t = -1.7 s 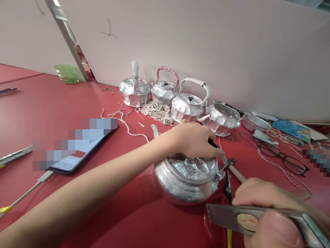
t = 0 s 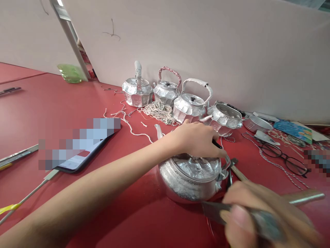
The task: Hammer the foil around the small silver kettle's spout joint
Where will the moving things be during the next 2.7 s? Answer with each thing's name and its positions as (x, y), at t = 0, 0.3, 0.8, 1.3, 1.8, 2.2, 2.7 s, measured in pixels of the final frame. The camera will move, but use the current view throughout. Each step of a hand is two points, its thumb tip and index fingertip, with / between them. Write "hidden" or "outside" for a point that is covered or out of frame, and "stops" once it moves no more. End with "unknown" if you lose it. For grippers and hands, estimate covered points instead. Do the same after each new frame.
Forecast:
small steel-headed hammer: hidden (246, 220) (257, 204) (248, 198) (246, 184) (233, 184) (235, 191)

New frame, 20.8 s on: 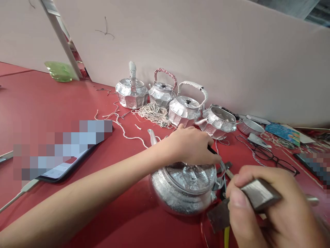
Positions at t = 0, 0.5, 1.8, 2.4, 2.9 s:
small steel-headed hammer: (246, 202) (240, 203) (245, 209) (231, 197) (235, 203)
right hand: (235, 184)/(236, 183) (235, 187)/(233, 178) (231, 183)/(226, 177) stops

